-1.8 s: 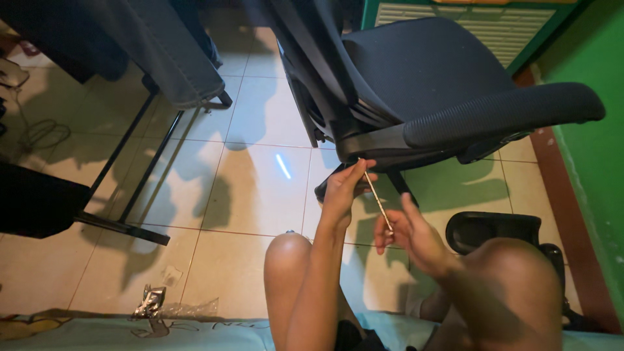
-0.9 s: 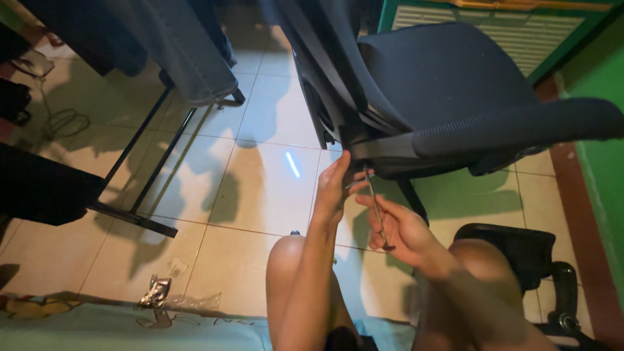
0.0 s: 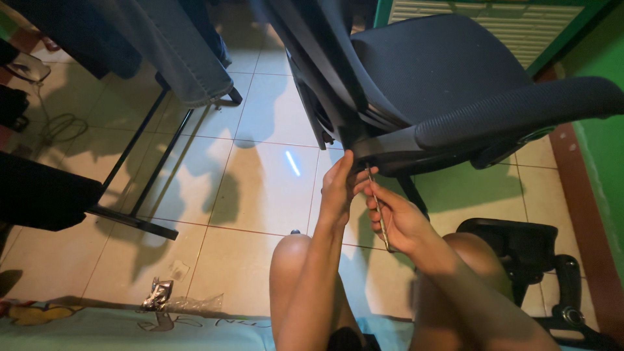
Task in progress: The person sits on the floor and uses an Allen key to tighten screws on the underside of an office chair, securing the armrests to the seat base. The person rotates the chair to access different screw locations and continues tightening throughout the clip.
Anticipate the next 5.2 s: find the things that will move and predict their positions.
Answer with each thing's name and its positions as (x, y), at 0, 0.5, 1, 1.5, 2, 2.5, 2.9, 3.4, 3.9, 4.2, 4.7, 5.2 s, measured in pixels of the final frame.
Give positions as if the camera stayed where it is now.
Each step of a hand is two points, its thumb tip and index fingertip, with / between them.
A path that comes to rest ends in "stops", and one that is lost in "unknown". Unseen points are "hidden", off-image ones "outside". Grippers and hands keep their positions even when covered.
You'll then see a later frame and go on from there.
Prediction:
metal Allen key: (379, 210) (393, 221) (405, 220) (400, 211) (400, 230) (399, 211) (400, 215) (415, 227) (413, 228) (406, 218) stops
left hand: (347, 154)/(363, 156) (352, 156)/(365, 162) (362, 162)/(371, 169) (363, 163)/(373, 169) (364, 162)/(372, 169) (366, 162)/(375, 167) (365, 162)/(375, 166) (364, 163)/(374, 169) stops
right hand: (378, 184)/(370, 191) (381, 181)/(365, 184) (389, 177)/(383, 186) (390, 177)/(390, 184) (413, 183)/(391, 188) (398, 185)/(387, 189) (398, 183)/(386, 188) (394, 181)/(382, 183) stops

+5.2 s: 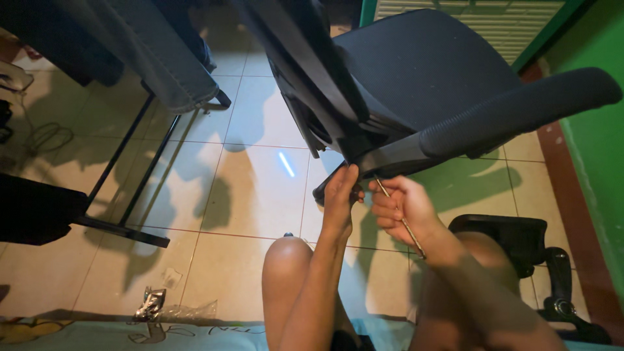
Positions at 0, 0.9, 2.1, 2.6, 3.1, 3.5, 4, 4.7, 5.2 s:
black padded chair armrest: (491, 117) (491, 117) (488, 119) (488, 121) (486, 119) (489, 119) (489, 119) (479, 122) (479, 120)
left hand: (353, 168)/(361, 173) (349, 167)/(360, 170) (348, 167)/(359, 170) (348, 167)/(358, 168) (350, 165)/(359, 169) (350, 166)/(361, 169) (348, 167)/(359, 169) (344, 168)/(351, 171) (337, 164)/(357, 171)
right hand: (386, 182)/(376, 187) (382, 179)/(372, 185) (379, 178)/(373, 185) (378, 173)/(376, 179) (384, 185)/(372, 191) (380, 179)/(368, 186) (385, 178)/(368, 186) (374, 175)/(365, 181) (372, 175)/(365, 186)

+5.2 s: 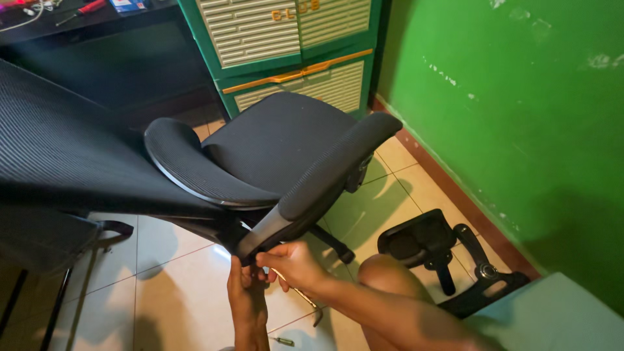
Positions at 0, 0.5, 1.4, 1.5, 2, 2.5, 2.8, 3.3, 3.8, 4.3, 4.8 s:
metal Allen key: (300, 293) (305, 284) (298, 290) (297, 291) (293, 287) (299, 293) (293, 291) (297, 283) (287, 285) (298, 285) (304, 279)
left hand: (231, 260)/(253, 256) (329, 328)/(323, 328) (325, 314)/(308, 345) (323, 312)/(317, 343) (307, 305)/(340, 326) (326, 315)/(315, 324) (320, 313)/(331, 310) (316, 300)/(318, 310) (303, 292)/(310, 301) (274, 283)/(295, 296) (236, 253)/(253, 252)
right hand: (261, 257)/(262, 268) (273, 256)/(278, 267) (270, 255)/(272, 263) (269, 256)/(272, 263) (269, 256)/(263, 266) (264, 262)/(266, 268) (271, 255)/(261, 264) (270, 256)/(266, 258) (268, 260)/(264, 263) (269, 254)/(266, 262) (272, 249)/(267, 261)

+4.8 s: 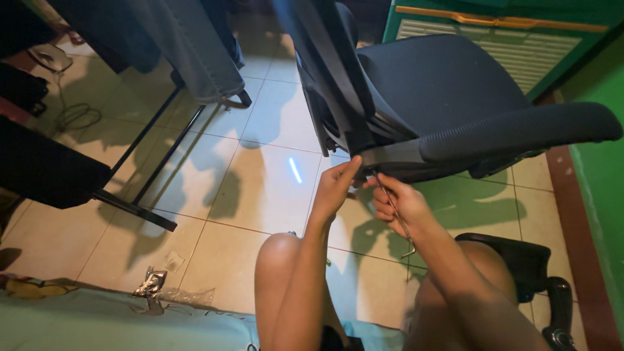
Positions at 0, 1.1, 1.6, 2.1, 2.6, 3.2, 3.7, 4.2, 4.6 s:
metal Allen key: (399, 218) (397, 213) (381, 231) (379, 232) stops

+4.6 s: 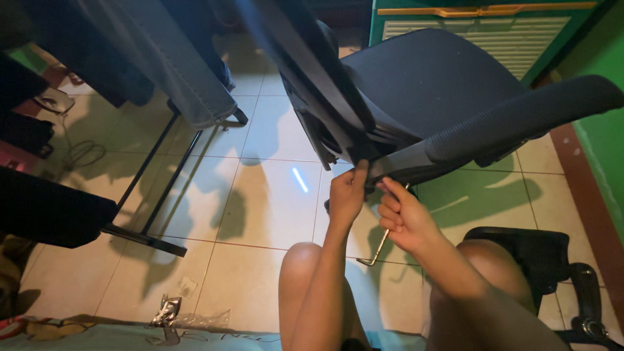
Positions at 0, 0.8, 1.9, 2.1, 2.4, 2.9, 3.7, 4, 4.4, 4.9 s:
black padded chair armrest: (497, 125) (498, 123) (499, 124) (498, 124) (498, 125) (498, 125) (498, 124) (497, 124) (494, 125) (483, 131)

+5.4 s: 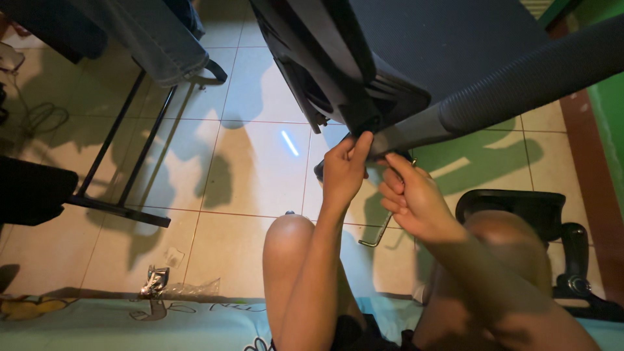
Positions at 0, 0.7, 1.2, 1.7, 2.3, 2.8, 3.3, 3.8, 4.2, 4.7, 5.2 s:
metal Allen key: (388, 218) (391, 219) (401, 210) (404, 208) (422, 206) (495, 169) (509, 160) (493, 177) (478, 176) (457, 172) (466, 173)
black office chair: (419, 57) (420, 59) (423, 59) (422, 59) (424, 55) (427, 42) (424, 42) (414, 45) (416, 50) (412, 53) (407, 53)
black padded chair armrest: (507, 90) (508, 92) (515, 91) (514, 90) (512, 88) (520, 78) (484, 110) (454, 126) (455, 122) (483, 102) (481, 100)
left hand: (369, 136)/(372, 152) (371, 140)/(379, 140) (390, 156)/(384, 136) (395, 161)/(388, 136) (386, 155)/(374, 137) (372, 146)/(359, 129) (349, 166)/(342, 149) (329, 167)/(322, 154) (331, 163)/(326, 147) (356, 158)/(346, 136) (360, 152)/(348, 139)
right hand: (393, 158)/(382, 164) (394, 161)/(391, 171) (395, 163)/(395, 170) (399, 162)/(401, 169) (429, 157)/(423, 157) (558, 98)/(529, 104) (550, 103)/(542, 105) (509, 122)/(506, 125) (495, 128)/(494, 131) (490, 127)/(482, 119) (487, 123)/(475, 121)

